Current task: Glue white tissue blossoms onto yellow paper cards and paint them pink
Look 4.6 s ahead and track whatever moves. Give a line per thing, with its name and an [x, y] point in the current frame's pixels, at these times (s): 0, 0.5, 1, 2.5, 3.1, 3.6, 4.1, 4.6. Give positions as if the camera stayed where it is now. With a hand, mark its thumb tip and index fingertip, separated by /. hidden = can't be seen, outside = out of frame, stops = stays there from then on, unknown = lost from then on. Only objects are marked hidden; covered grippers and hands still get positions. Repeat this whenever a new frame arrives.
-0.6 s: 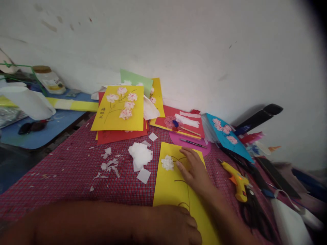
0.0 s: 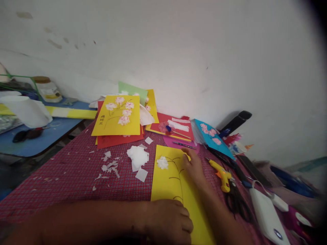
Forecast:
yellow hot glue gun: [222, 174] [220, 172] [220, 172] [204, 158] [203, 157] [201, 160] stops
right hand: [185, 155]/[180, 149] [214, 170]/[213, 171] [220, 176]/[226, 176] [198, 161]/[204, 169] [201, 160]/[201, 169] [198, 163]/[201, 174] [197, 164]/[201, 175] [196, 165]/[201, 176]

